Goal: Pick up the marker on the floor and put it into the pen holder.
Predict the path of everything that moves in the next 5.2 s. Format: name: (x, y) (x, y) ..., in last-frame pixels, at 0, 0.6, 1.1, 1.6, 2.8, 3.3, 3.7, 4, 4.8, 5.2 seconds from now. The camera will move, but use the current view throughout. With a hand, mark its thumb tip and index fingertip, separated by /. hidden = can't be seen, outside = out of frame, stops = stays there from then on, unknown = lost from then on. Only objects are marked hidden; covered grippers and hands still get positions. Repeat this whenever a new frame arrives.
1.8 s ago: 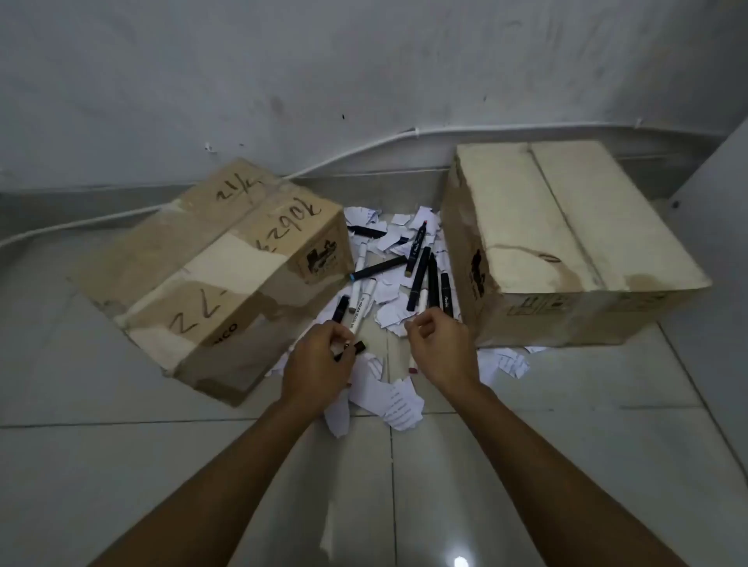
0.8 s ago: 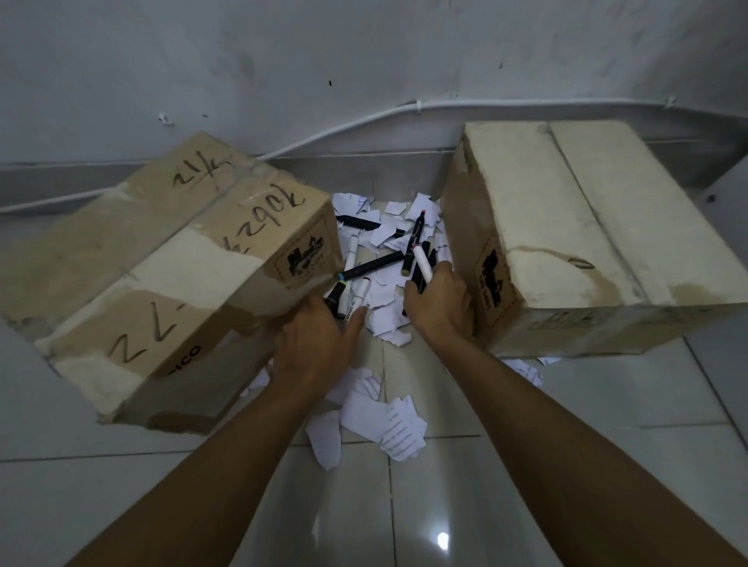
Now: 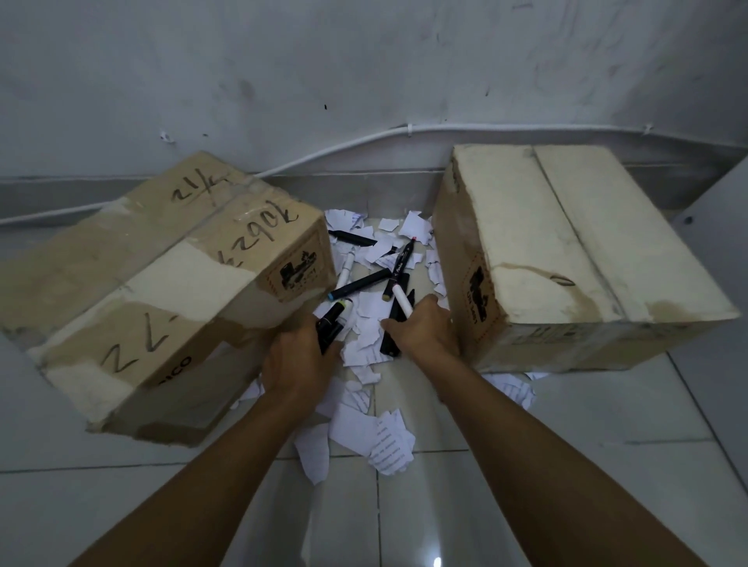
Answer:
bunch of markers with green and red tips: (328, 327) (332, 322) (328, 334) (318, 333) outside hidden hidden hidden hidden hidden
bunch of pink-tipped white and black markers: (402, 306) (414, 301) (420, 305) (403, 310) hidden hidden hidden hidden hidden hidden
left hand: (340, 336)/(316, 332) (335, 335)/(324, 340) (340, 347)/(318, 347) (331, 324)/(327, 349) unknown
right hand: (382, 318)/(416, 310) (398, 318)/(414, 317) (403, 317)/(417, 321) (375, 317)/(386, 334) outside unknown

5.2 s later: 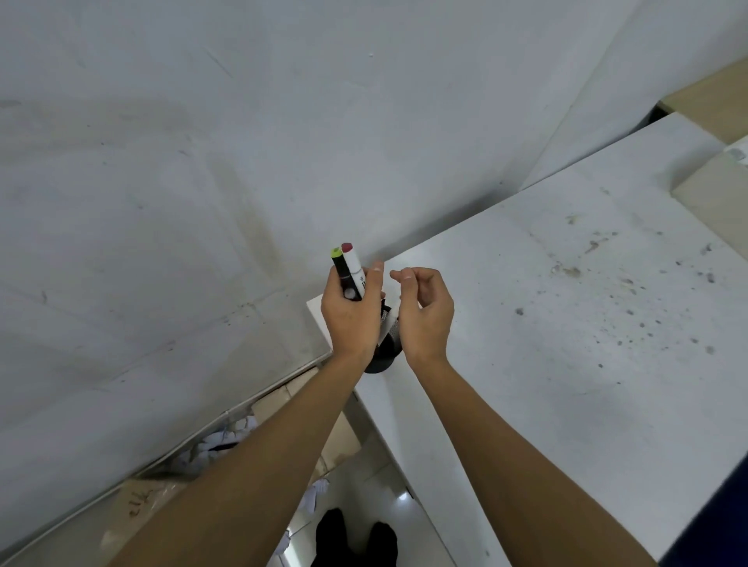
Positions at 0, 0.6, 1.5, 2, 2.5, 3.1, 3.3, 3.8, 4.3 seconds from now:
bunch of markers with green and red tips: (349, 278) (376, 323) (376, 323) (376, 323) (376, 323) hidden hidden hidden hidden
left hand: (378, 260)/(370, 268) (367, 299)/(390, 299) (359, 302)/(371, 289) (314, 385)/(329, 382) (139, 557)/(158, 553) (197, 540)/(206, 529) (219, 523)/(227, 514) (234, 507)/(239, 501) (226, 524)/(227, 514)
right hand: (408, 274)/(402, 274) (400, 300)/(391, 290) (401, 315)/(413, 286) (352, 384)/(347, 381) (190, 540)/(177, 545) (228, 511)/(223, 519) (246, 502)/(243, 506) (269, 493)/(269, 478) (264, 482)/(267, 470)

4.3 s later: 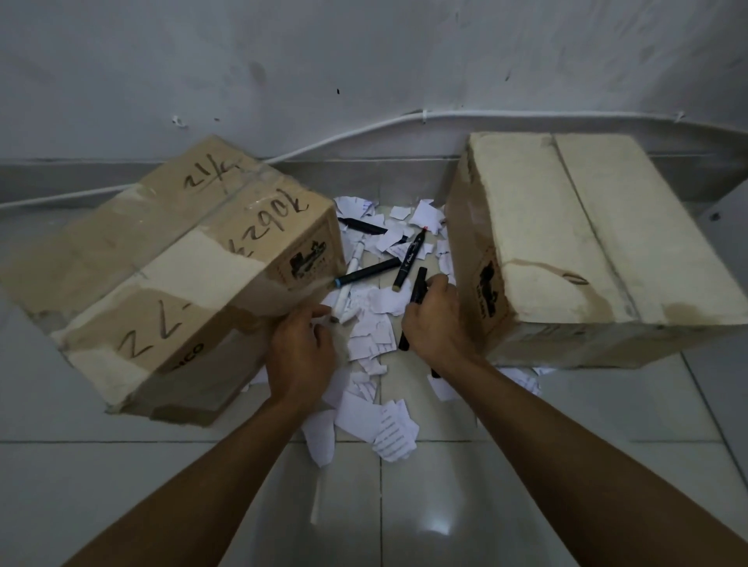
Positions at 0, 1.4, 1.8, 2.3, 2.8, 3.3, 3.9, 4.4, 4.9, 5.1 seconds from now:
bunch of black and white markers: (366, 272) (360, 284) (384, 295) (444, 352) (364, 300) (338, 277) (353, 231) outside hidden hidden
bunch of black markers: (415, 298) (417, 232) (402, 216) (366, 198) (371, 202) (402, 180) (438, 185) outside hidden hidden
left hand: (317, 325)/(327, 310) (348, 300)/(329, 289) (396, 305)/(374, 306) (441, 352)/(430, 356) (365, 312)/(358, 329) (351, 290)/(348, 287) (372, 224)/(379, 230) outside unknown
right hand: (416, 301)/(427, 287) (398, 243)/(415, 252) (388, 232)/(401, 229) (372, 219)/(373, 206) (373, 223)/(381, 216) (386, 200)/(399, 194) (406, 192)/(414, 207) outside unknown

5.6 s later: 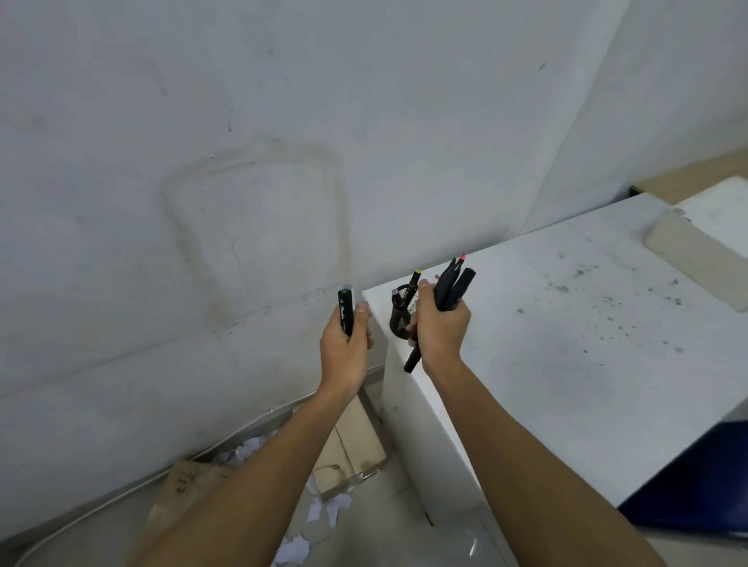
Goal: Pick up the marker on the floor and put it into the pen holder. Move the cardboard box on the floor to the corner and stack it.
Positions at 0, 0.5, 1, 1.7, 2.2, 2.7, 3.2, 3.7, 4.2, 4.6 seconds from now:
bunch of black and white markers: (347, 312) (368, 255) (397, 254) hidden hidden (405, 295) (405, 295) (405, 295) (405, 295) hidden
bunch of black markers: (448, 295) (474, 258) (455, 279) (423, 297) (423, 297) (423, 297) (423, 297) (423, 297) (423, 297) hidden
left hand: (360, 304)/(368, 320) (381, 249)/(386, 251) (413, 248)/(416, 257) (411, 265)/(426, 266) (405, 269)/(421, 271) (404, 271)/(416, 263) (371, 288)/(382, 289) (306, 425)/(322, 422) (128, 540)/(146, 533) outside
right hand: (422, 283)/(421, 299) (454, 247)/(452, 258) (441, 261)/(439, 270) (429, 283)/(425, 274) (417, 270)/(426, 268) (432, 272)/(423, 270) (427, 286)/(422, 285) (356, 402)/(352, 408) (197, 488)/(184, 504) (142, 520)/(137, 533)

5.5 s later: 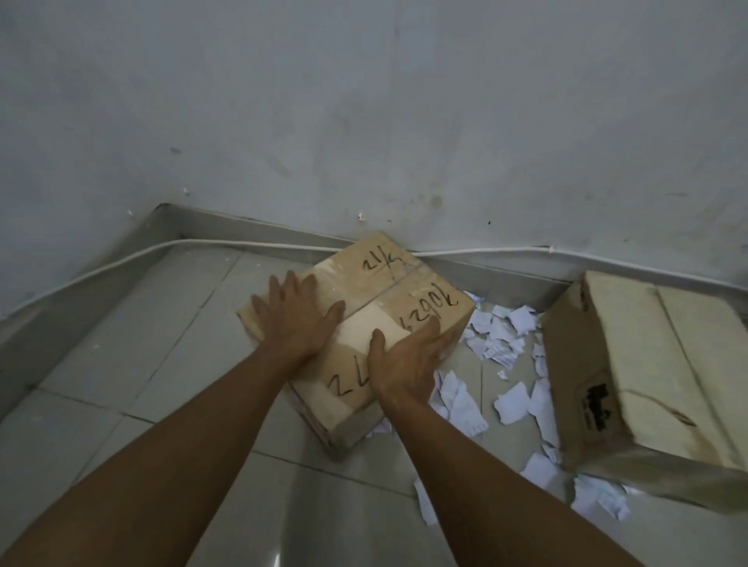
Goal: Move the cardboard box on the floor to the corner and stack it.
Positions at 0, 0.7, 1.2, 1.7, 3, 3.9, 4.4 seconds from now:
brown cardboard box with handwriting: (356, 333) (337, 313) (200, 361) (180, 374) (139, 302) (146, 300) (146, 300)
left hand: (340, 302)/(309, 280) (296, 283)/(252, 264) (125, 336)/(81, 332) (105, 371)/(70, 370) (97, 327)/(61, 345) (145, 330)/(135, 320) (352, 314)/(362, 314)
right hand: (379, 331)/(432, 318) (364, 314)/(407, 282) (218, 351)/(258, 302) (199, 379)/(231, 324) (139, 353)/(138, 313) (185, 312)/(182, 313) (377, 322)/(369, 326)

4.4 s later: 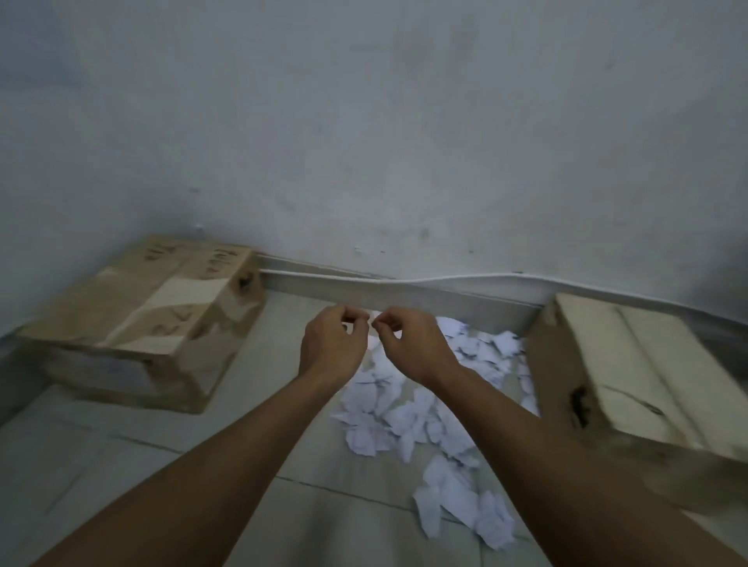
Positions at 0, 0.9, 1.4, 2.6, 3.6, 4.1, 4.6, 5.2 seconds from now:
pale-topped cardboard box: (643, 392) (643, 392) (650, 400) (409, 304) (137, 293) (94, 268) (116, 259) (120, 255)
left hand: (359, 316)/(367, 317) (634, 404)/(624, 392) (629, 382)/(576, 362) (352, 291)/(340, 283) outside (50, 269)/(3, 279) (82, 253)/(32, 255) (87, 244)/(28, 249)
right hand: (381, 324)/(373, 330) (695, 418)/(699, 403) (717, 410)/outside (468, 288)/(499, 294) (152, 306)/(206, 228) (63, 270)/(143, 222) (123, 285)/(128, 228) (128, 282)/(133, 224)

